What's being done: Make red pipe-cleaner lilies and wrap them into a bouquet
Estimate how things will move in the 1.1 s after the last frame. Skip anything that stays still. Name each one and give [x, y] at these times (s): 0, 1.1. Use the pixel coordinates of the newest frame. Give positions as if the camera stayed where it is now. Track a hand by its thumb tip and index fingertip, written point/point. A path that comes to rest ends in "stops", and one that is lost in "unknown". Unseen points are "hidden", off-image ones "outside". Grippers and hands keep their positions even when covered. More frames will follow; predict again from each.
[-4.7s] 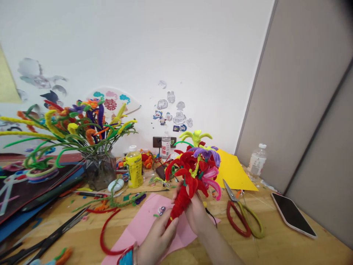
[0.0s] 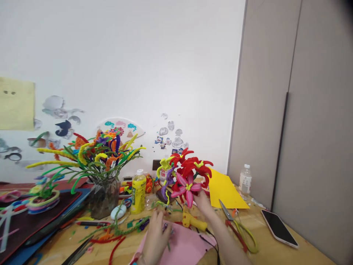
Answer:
left hand: [167, 222]/[167, 214] [173, 236]/[179, 233]

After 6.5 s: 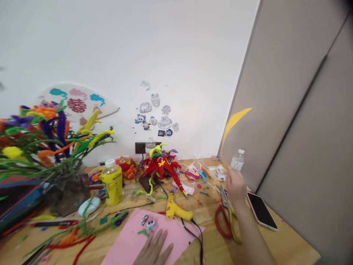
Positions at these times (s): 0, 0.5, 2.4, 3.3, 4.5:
yellow paper sheet: [231, 125] [196, 180] [199, 180] stops
yellow hot glue gun: [176, 211] [176, 211] [194, 205] [203, 201] [183, 217]
left hand: outside/[174, 245] outside/[170, 263] [147, 234]/[157, 223] unknown
right hand: [228, 174]/[224, 166] [198, 206]/[197, 199] [198, 202]/[196, 203] [202, 201]/[201, 200] [162, 227]/[156, 224]

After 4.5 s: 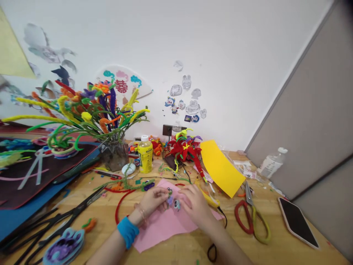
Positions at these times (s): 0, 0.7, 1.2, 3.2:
pipe-cleaner lily bouquet: [186, 150] [186, 150] [186, 150] [238, 152]
green pipe-cleaner strands: [125, 184] [128, 181] [169, 198] [163, 166]
small purple pipe-cleaner piece with green leaves: [170, 199] [170, 207] stops
left hand: [172, 195]/[170, 195] [146, 186]/[148, 187] [168, 196]/[168, 199] [163, 188]/[160, 181]
right hand: [183, 200]/[179, 196] [177, 203]/[174, 207] [172, 207]/[170, 201] [241, 172]/[241, 167]

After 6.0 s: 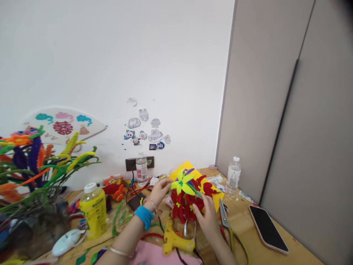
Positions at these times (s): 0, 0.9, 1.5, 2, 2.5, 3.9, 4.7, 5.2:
left hand: [173, 184]/[173, 183] [174, 185]/[176, 185] [175, 186]/[174, 189] [173, 185]/[174, 189] [173, 185]/[170, 192] outside outside outside
right hand: [196, 205]/[197, 194] [198, 207]/[195, 199] [198, 207]/[195, 201] [199, 207]/[195, 201] [201, 207]/[196, 202] outside [179, 258]/[171, 248] outside/[147, 264]

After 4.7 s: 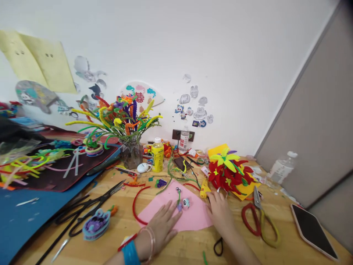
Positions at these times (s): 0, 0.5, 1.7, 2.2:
left hand: [176, 231]/[183, 214] [175, 200]/[179, 196] [182, 191]/[179, 199] [187, 201]/[184, 196]
right hand: [211, 204]/[205, 196] [192, 200]/[190, 197] [189, 199]/[187, 198] [187, 204]/[185, 209]

